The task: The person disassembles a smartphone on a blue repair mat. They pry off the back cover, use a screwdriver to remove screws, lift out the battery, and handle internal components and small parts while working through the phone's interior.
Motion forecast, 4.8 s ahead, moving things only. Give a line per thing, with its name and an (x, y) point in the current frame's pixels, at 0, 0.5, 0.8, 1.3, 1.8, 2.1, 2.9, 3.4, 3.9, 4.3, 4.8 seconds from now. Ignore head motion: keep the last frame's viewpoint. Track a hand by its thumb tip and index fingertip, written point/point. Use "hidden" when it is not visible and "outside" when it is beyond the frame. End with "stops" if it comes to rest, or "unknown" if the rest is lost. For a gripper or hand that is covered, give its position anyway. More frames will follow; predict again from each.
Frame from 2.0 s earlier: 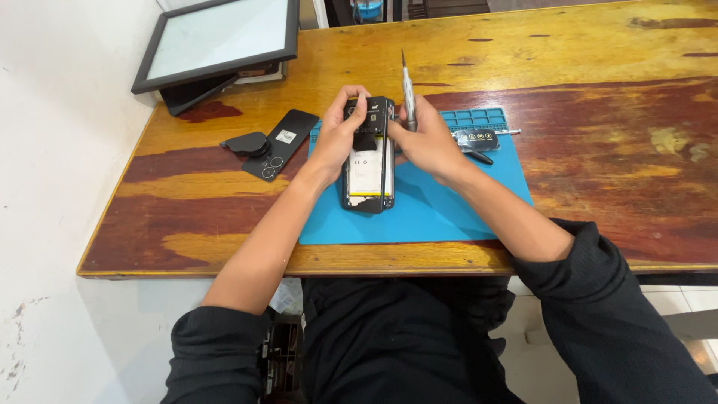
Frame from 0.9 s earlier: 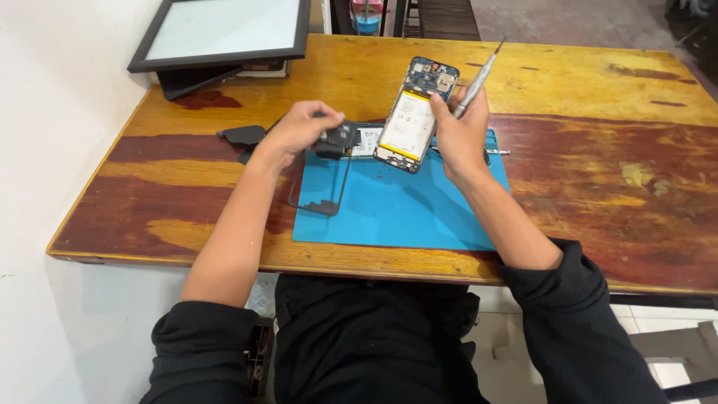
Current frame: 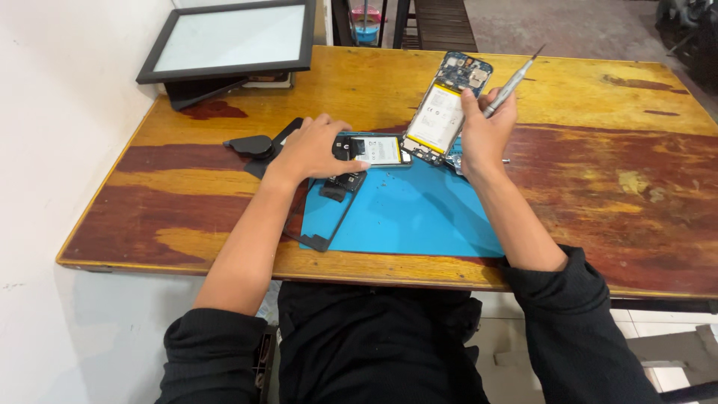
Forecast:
opened phone with exposed circuit board and yellow-edged battery: (447, 108) (435, 112) (433, 113) (418, 124) (382, 128) (349, 114) (336, 111) (328, 121) stops
silver precision screwdriver: (510, 85) (497, 85) (494, 84) (472, 91) (438, 92) (431, 99) (390, 161) (399, 151) (395, 161) (394, 155) (421, 138)
left hand: (364, 168)/(346, 129) (350, 174)/(340, 127) (347, 167)/(340, 128) (360, 154)/(346, 127) (377, 138)/(383, 125) (351, 119)/(353, 104) (327, 92)/(347, 86) (344, 107)/(356, 108) (348, 113)/(353, 112) (351, 119)/(355, 102) (352, 118)/(358, 99)
right hand: (466, 91)/(486, 98) (453, 92)/(474, 98) (449, 93)/(472, 99) (431, 104)/(453, 108) (396, 113)/(423, 115) (407, 112)/(426, 126) (383, 169)/(391, 161) (392, 159)/(400, 151) (390, 169)/(392, 157) (389, 164)/(389, 151) (424, 146)/(425, 140)

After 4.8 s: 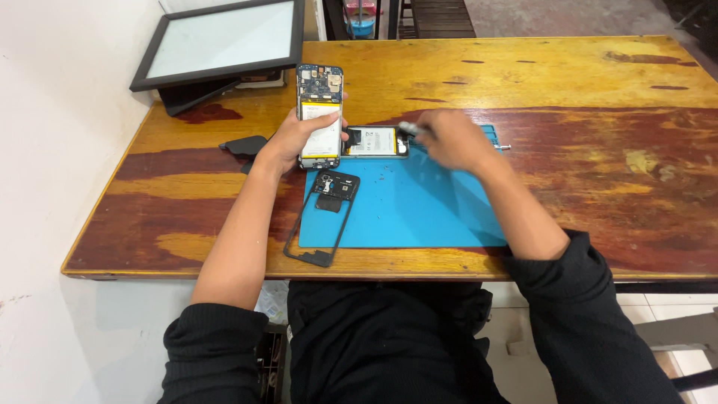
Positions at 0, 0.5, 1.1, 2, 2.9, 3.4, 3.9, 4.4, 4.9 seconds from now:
opened phone with exposed circuit board and yellow-edged battery: (320, 117) (318, 120) (317, 121) (315, 121) (317, 121) (318, 120) (318, 119) (319, 117) (307, 107)
silver precision screwdriver: (415, 130) (452, 129) (450, 131) (446, 129) (446, 132) (451, 132) stops
small black-handled cleaning brush: (437, 152) (437, 152) (437, 152) (437, 152) (437, 152) (424, 147) (393, 160) (363, 200) (366, 184)
left hand: (342, 112)/(348, 92) (338, 115)/(345, 97) (338, 116)/(344, 98) (335, 116)/(341, 98) (336, 116)/(341, 98) (339, 115)/(345, 98) (340, 113)/(346, 95) (339, 106)/(346, 90) (317, 84)/(331, 73)
right hand: (420, 138)/(420, 132) (452, 140)/(453, 126) (463, 140)/(440, 130) (437, 135)/(437, 122) (429, 139)/(431, 129) (427, 154)/(432, 150) (394, 168)/(397, 161) (355, 221)/(362, 201) (357, 205)/(358, 189)

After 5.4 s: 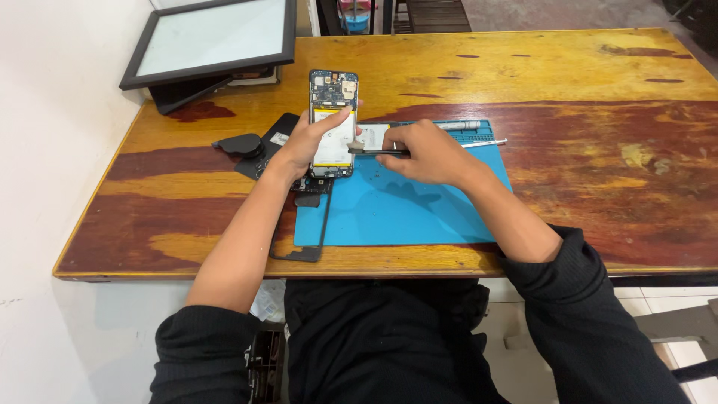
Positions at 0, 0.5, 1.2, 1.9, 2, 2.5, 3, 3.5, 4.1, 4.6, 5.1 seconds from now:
small black-handled cleaning brush: (390, 151) (386, 167) (391, 152) (390, 164) (385, 168) (391, 160) (389, 172) (391, 167) (390, 174) stops
left hand: (350, 108)/(361, 100) (337, 103)/(347, 95) (341, 107)/(350, 99) (341, 106)/(350, 100) (341, 106)/(350, 100) (342, 107)/(351, 101) (345, 108)/(354, 101) stops
right hand: (382, 161)/(387, 154) (384, 179)/(369, 163) (394, 159)/(382, 157) (394, 172)/(381, 167) (389, 176)/(377, 175) (396, 170)/(381, 167) (395, 181)/(379, 175) (401, 177)/(380, 171) (393, 184)/(366, 173) (392, 182)/(372, 175) (398, 184)/(390, 183)

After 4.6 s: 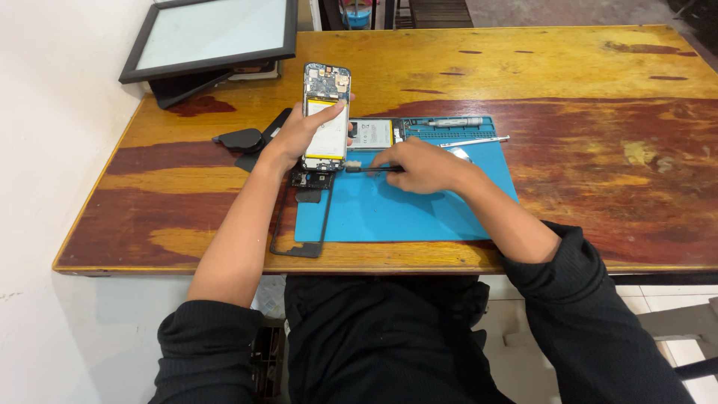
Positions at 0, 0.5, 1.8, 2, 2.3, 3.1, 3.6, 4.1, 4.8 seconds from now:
opened phone with exposed circuit board and yellow-edged battery: (325, 117) (328, 117) (327, 116) (327, 118) (328, 118) (328, 119) (329, 120) (333, 120) (359, 105)
small black-handled cleaning brush: (388, 168) (390, 171) (389, 168) (387, 170) (387, 172) (380, 196) (376, 191) (380, 173) (409, 112)
left hand: (343, 102)/(353, 96) (345, 103)/(355, 97) (344, 102)/(353, 95) (344, 103)/(353, 96) (346, 104)/(355, 97) (346, 105)/(355, 98) (346, 107)/(355, 99) (351, 106)/(359, 99) (370, 100)/(356, 70)
right hand: (390, 179)/(370, 172) (396, 181)/(388, 180) (394, 178)/(383, 177) (392, 180)/(379, 181) (392, 183)/(377, 184) (386, 215)/(378, 210) (387, 210)/(389, 203) (383, 183)/(383, 180) (385, 154)/(398, 120)

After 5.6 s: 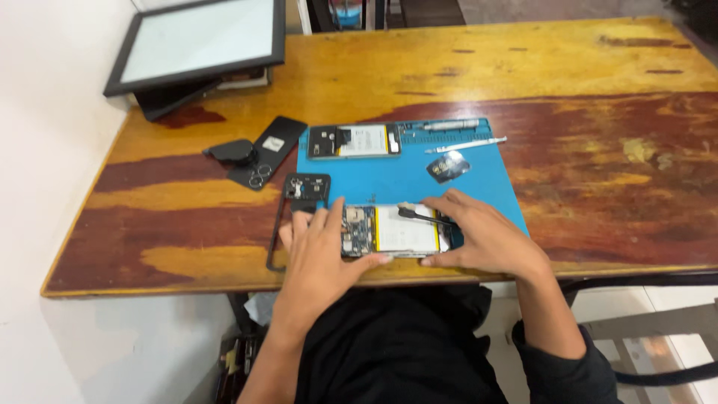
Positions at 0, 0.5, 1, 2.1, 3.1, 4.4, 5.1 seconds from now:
opened phone with exposed circuit board and yellow-edged battery: (393, 231) (398, 227) (396, 229) (393, 224) (392, 228) (418, 231) (415, 236)
small black-handled cleaning brush: (439, 221) (439, 216) (450, 218) (449, 214) (519, 192) (410, 133) (383, 145)
left hand: (391, 261)/(339, 199) (393, 256)/(348, 200) (379, 253)/(361, 211) (389, 233)/(357, 193) (362, 277)/(327, 250) (432, 259)/(390, 216) (428, 264)/(385, 219)
right hand: (425, 265)/(420, 198) (429, 254)/(425, 192) (434, 256)/(432, 202) (432, 248)/(435, 208) (487, 209)/(518, 188) (427, 140)/(421, 131) (404, 152)/(390, 136)

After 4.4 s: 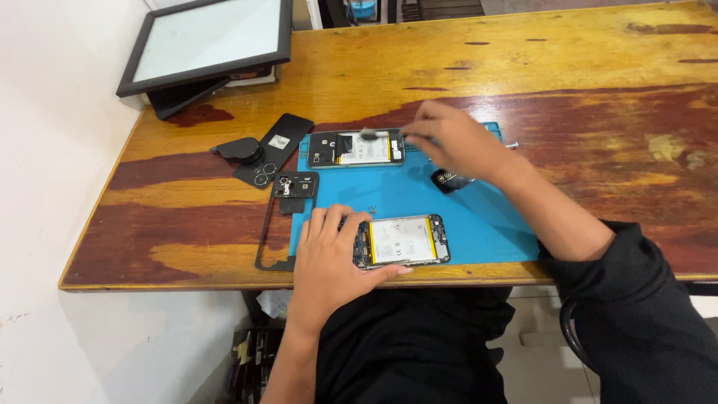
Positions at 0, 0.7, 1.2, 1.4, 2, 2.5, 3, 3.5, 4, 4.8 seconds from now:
silver precision screwdriver: (445, 128) (445, 128) (452, 133) (450, 132) (407, 162) (383, 202) (389, 193) (400, 181) stops
small black-handled cleaning brush: (402, 135) (374, 146) (385, 143) stops
left hand: (407, 272)/(366, 224) (402, 277)/(362, 227) (404, 280)/(361, 229) (405, 281)/(362, 230) (406, 277)/(363, 227) (411, 272)/(364, 235) (415, 273)/(369, 243) outside/(436, 376) outside outside
right hand: (412, 144)/(406, 134) (390, 156)/(374, 139) (456, 141)/(461, 119) (448, 140)/(451, 124) (396, 176)/(402, 168) (393, 209)/(378, 208) (407, 199)/(394, 189) (412, 189)/(404, 178) (414, 192)/(407, 183) (413, 192)/(406, 185)

